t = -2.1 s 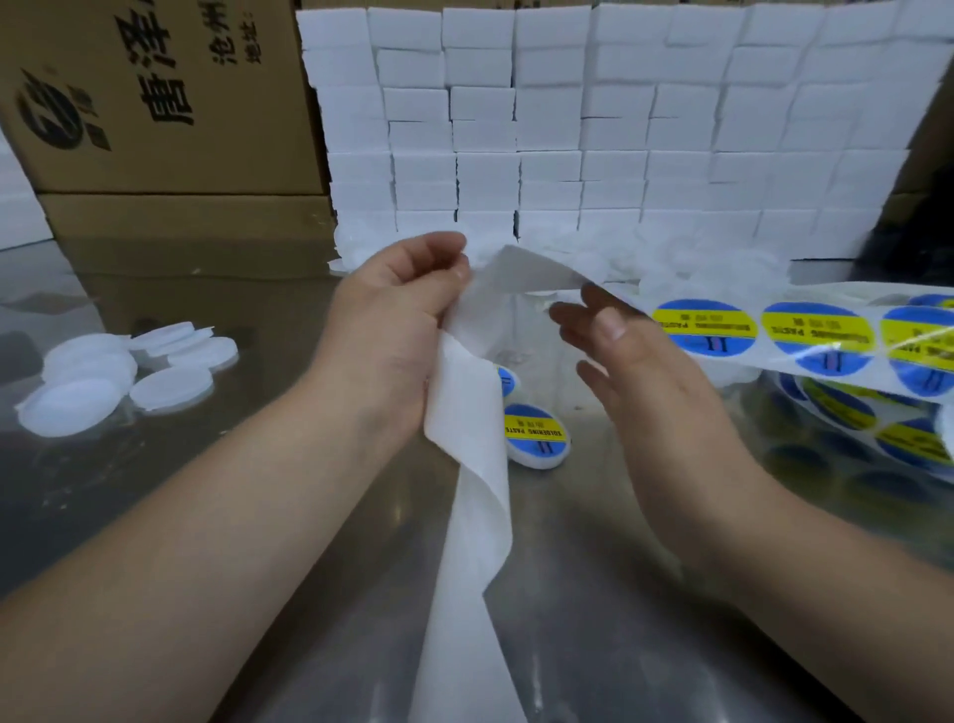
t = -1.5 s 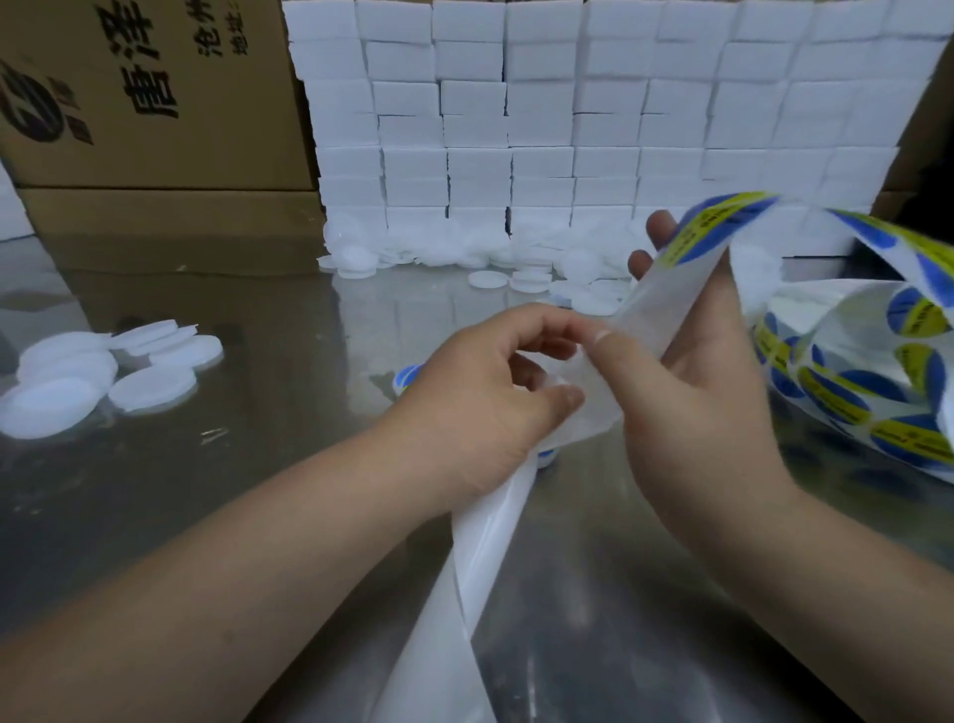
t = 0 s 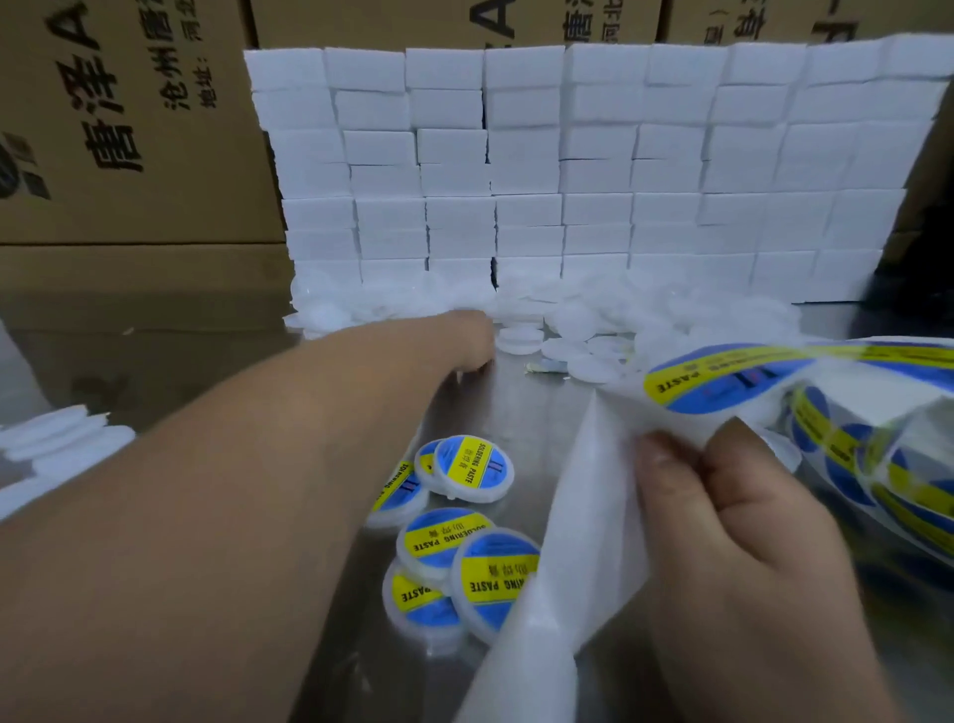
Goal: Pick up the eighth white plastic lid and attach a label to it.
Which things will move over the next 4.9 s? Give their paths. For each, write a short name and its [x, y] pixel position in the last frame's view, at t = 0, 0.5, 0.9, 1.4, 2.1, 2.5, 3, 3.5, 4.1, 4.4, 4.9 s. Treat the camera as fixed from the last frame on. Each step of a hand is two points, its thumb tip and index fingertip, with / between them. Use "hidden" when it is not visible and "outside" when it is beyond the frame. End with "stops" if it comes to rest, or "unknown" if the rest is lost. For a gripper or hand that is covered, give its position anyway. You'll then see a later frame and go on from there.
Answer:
label strip with white backing: [626, 432] [637, 435] [657, 425] [589, 427] [606, 502] [602, 488] [587, 492] [630, 492] [648, 476] [617, 516] [597, 547]
white plastic lid: hidden hidden [495, 386] [520, 472] [503, 514] [483, 491] hidden hidden hidden [429, 389] [477, 425]
round blue and yellow label: [726, 377] [754, 372] [747, 341] [649, 377] [667, 440] [613, 434] [434, 344] [574, 418] [589, 407] [549, 429] [512, 447]
round blue and yellow label: hidden hidden hidden [808, 389] [877, 456] [861, 429] [819, 419] [786, 412] hidden hidden hidden
left hand: [480, 347]/[475, 354] [478, 350]/[456, 367] [487, 311]/[512, 317] [592, 442]/[587, 327] [615, 467]/[641, 441] [586, 442]/[604, 436] [386, 329]/[392, 409] [519, 382]/[470, 456] [523, 419]/[435, 408] [401, 326]/[434, 305] [466, 354]/[524, 349]
right hand: [636, 446]/[615, 477] [619, 425]/[609, 470] [603, 438]/[640, 431] [566, 469]/[536, 386] [610, 477]/[573, 489] [606, 478]/[580, 457] [600, 507]/[555, 497] [614, 441]/[564, 470] [624, 404]/[605, 438] [577, 435]/[565, 474] [545, 458]/[520, 474]

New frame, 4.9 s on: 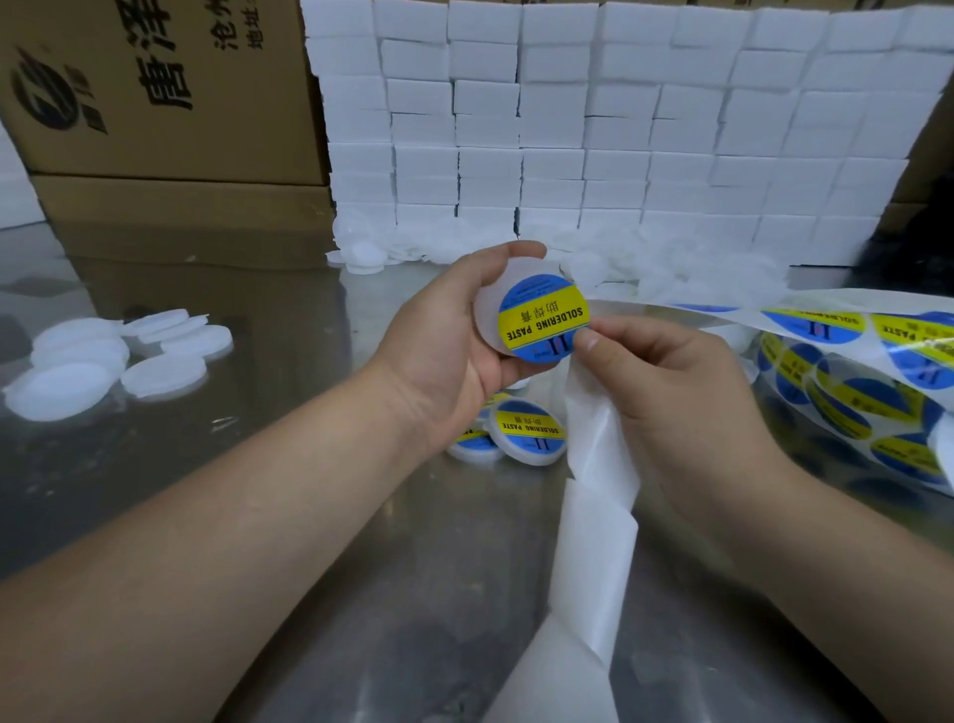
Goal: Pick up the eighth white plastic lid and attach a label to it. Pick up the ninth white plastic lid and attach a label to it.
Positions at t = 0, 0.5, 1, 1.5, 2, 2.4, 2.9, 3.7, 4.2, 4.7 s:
label strip with white backing: [593, 380] [598, 386] [596, 388] [597, 389] [600, 380] [593, 396] [585, 367] [577, 283] [577, 317] [583, 342]
white plastic lid: [519, 306] [531, 314] [536, 316] [543, 323] [524, 292] [545, 341] [495, 348] hidden hidden hidden
round blue and yellow label: [543, 318] [546, 318] [545, 320] [546, 326] [525, 292] [545, 340] [496, 345] hidden hidden hidden
round blue and yellow label: hidden hidden hidden hidden hidden hidden hidden [707, 282] [685, 300] [670, 318]
round blue and yellow label: hidden hidden hidden hidden hidden hidden hidden [820, 309] [790, 314] [789, 315]
left hand: [514, 258]/[555, 254] [572, 296]/[573, 263] [579, 302]/[582, 262] [580, 311]/[598, 271] [553, 260]/[552, 237] [557, 272]/[579, 295] [482, 286]/[493, 331] [532, 288]/[549, 251] [487, 331]/[542, 287] [505, 353]/[545, 347]
right hand: [563, 329]/[548, 330] [567, 326]/[548, 328] [566, 327]/[550, 340] [564, 329]/[551, 339] [577, 312]/[586, 358] [559, 322]/[558, 372] [581, 333]/[555, 330] [643, 286]/[604, 300] [642, 282]/[608, 304] [605, 324]/[585, 315]

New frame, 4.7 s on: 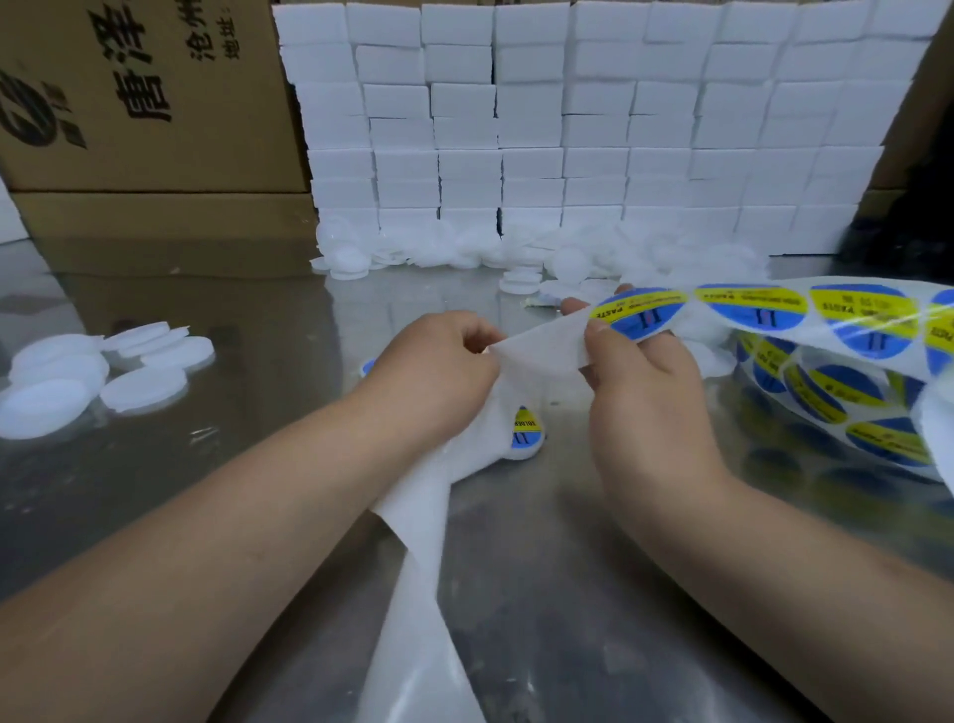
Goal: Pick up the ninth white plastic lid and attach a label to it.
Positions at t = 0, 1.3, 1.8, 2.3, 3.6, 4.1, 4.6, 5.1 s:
label strip with white backing: [555, 340] [622, 332] [616, 320] [618, 307] [591, 319] [592, 318] [596, 312] [575, 315]
white plastic lid: hidden [586, 295] hidden hidden [546, 326] [517, 322] [512, 323] [488, 311]
round blue and yellow label: [638, 313] [689, 296] [691, 290] [681, 276] [609, 296] [588, 306] [565, 320] [485, 255]
round blue and yellow label: [751, 306] [792, 296] [799, 291] [791, 278] [711, 300] [701, 302] [701, 305] [666, 288]
left hand: [480, 353]/[519, 346] [540, 288]/[569, 271] [573, 296]/[569, 299] [583, 246]/[586, 259] [608, 319]/[596, 292] [601, 335]/[587, 311] [597, 330]/[576, 321] [457, 232]/[474, 278]
right hand: [575, 322]/[553, 313] [648, 309]/[642, 325] [649, 306]/[644, 318] [647, 296]/[624, 323] [583, 334]/[590, 384] [566, 334]/[536, 319] [556, 341]/[545, 335] [555, 352]/[568, 342]

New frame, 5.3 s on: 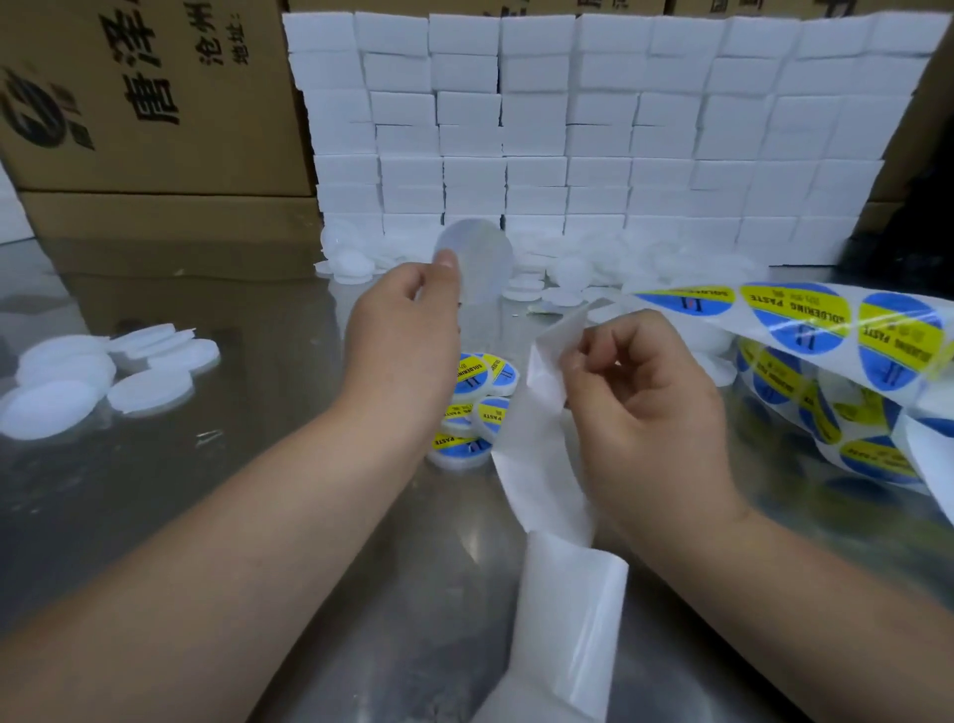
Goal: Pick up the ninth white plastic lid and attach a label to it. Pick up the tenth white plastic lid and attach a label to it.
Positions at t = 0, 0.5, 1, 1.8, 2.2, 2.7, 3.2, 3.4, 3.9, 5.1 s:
label strip with white backing: [566, 335] [596, 351] [588, 376] [563, 394] [564, 401] [562, 402] [563, 403] [564, 404] [559, 381] [570, 304]
white plastic lid: [485, 316] [463, 303] [468, 295] [506, 330] [522, 340] [519, 329] [524, 331] [526, 334] [494, 303] [568, 418]
round blue and yellow label: [474, 261] [559, 298] [574, 313] [537, 336] [534, 339] [534, 338] [539, 338] [538, 340] [502, 305] [569, 411]
round blue and yellow label: [686, 300] hidden hidden hidden hidden hidden hidden hidden hidden [711, 280]
left hand: [440, 236]/[457, 299] [538, 277]/[501, 296] [513, 320]/[490, 273] [510, 269]/[552, 269] [538, 288]/[562, 277] [550, 303]/[565, 272] [557, 320]/[573, 277] [551, 323]/[580, 283] [510, 265]/[514, 248] [528, 305]/[528, 280]
right hand: [566, 368]/[567, 373] [613, 318]/[562, 338] [595, 312]/[592, 326] [557, 322]/[550, 342] [550, 325]/[544, 352] [551, 324]/[546, 353] [555, 323]/[550, 354] [554, 325]/[550, 354] [570, 294]/[551, 362] [603, 329]/[606, 325]

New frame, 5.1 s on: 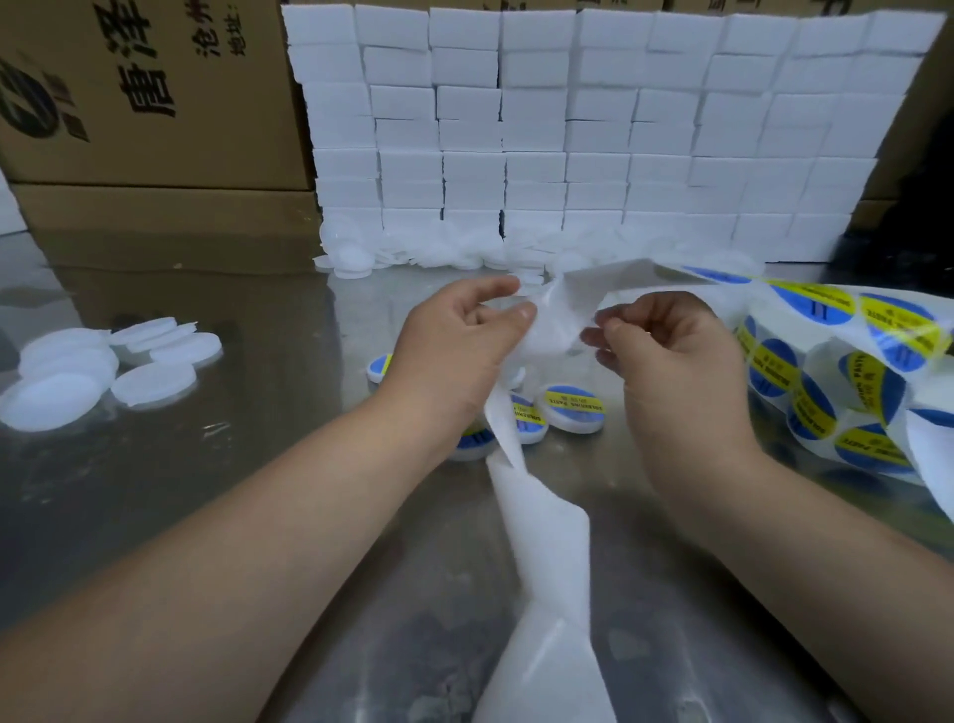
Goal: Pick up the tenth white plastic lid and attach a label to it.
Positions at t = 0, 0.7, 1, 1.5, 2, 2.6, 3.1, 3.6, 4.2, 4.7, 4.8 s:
label strip with white backing: [574, 298] [563, 272] [563, 277] [586, 284] [572, 292] [604, 323] [620, 362] [600, 381] [596, 390] [584, 423] [583, 423]
white plastic lid: hidden hidden hidden hidden [604, 325] hidden hidden hidden [499, 435] [489, 508] [487, 504]
round blue and yellow label: [713, 274] [680, 249] [681, 251] [707, 262] [697, 271] [712, 308] [645, 351] [613, 325] [547, 228] [608, 267] [604, 256]
left hand: [532, 299]/[533, 274] [515, 280]/[520, 265] [520, 284]/[523, 270] [529, 290]/[539, 265] [524, 295]/[540, 272] [559, 323]/[595, 268] [625, 364]/[652, 321] [583, 297]/[592, 339] [509, 235]/[602, 310] [573, 275]/[648, 372] [574, 269]/[654, 358]
right hand: [606, 322]/[610, 318] [582, 311]/[604, 273] [592, 324]/[597, 310] [609, 317]/[576, 320] [606, 280]/[570, 301] [602, 314]/[574, 345] [569, 385]/[568, 423] [564, 399]/[519, 414] [541, 439]/[523, 450] [511, 474]/[509, 498] [510, 476]/[499, 502]

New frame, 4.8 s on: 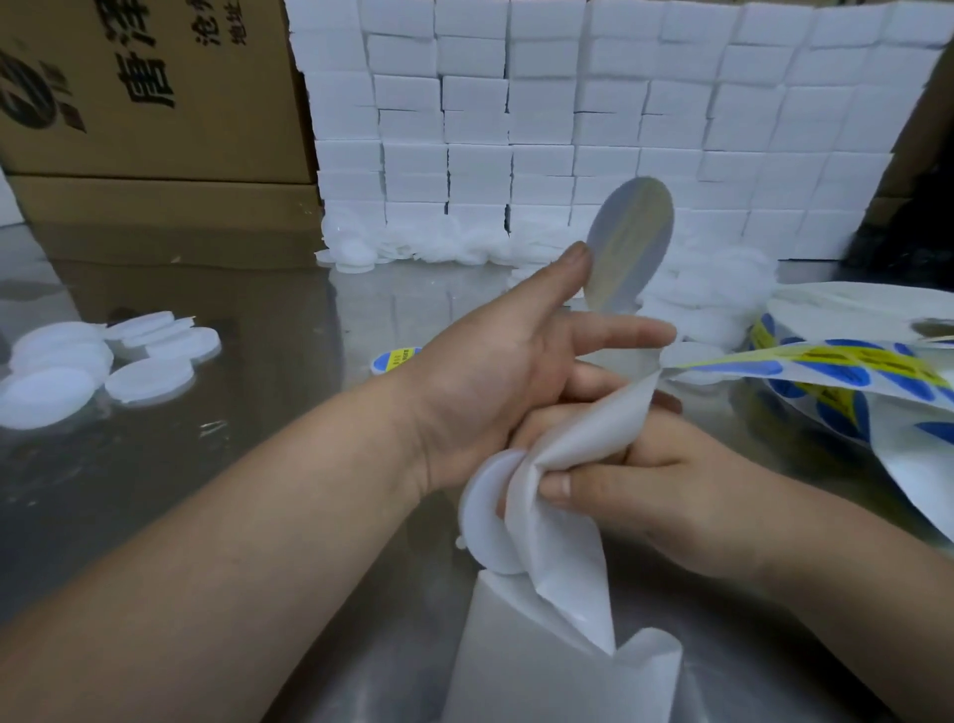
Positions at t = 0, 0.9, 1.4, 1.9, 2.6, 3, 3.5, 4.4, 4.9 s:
label strip with white backing: [604, 425] [507, 374] [532, 386] [551, 397] [536, 368] [537, 366] [544, 376] [547, 381] [554, 396]
white plastic lid: [501, 511] [660, 394] [620, 344] [640, 337] [636, 315] [619, 282] [631, 291] [636, 297] [632, 305]
round blue and yellow label: [628, 246] [538, 272] [568, 263] [641, 291] [633, 277] [664, 280] [649, 293] [644, 299] [639, 308]
left hand: [597, 260]/[678, 356] [507, 224]/[478, 317] [529, 228]/[505, 330] [622, 308]/[536, 349] [568, 286]/[598, 314] [586, 277]/[599, 284] [585, 284]/[600, 292] [602, 284]/[609, 296] [629, 332]/[615, 335]
right hand: [525, 482]/[514, 508] [722, 299]/[678, 393] [643, 289]/[600, 327] [665, 269]/[618, 314] [654, 274]/[632, 277] [683, 271]/[667, 286] [666, 272]/[645, 296] [660, 272]/[637, 297] [644, 279]/[630, 309]

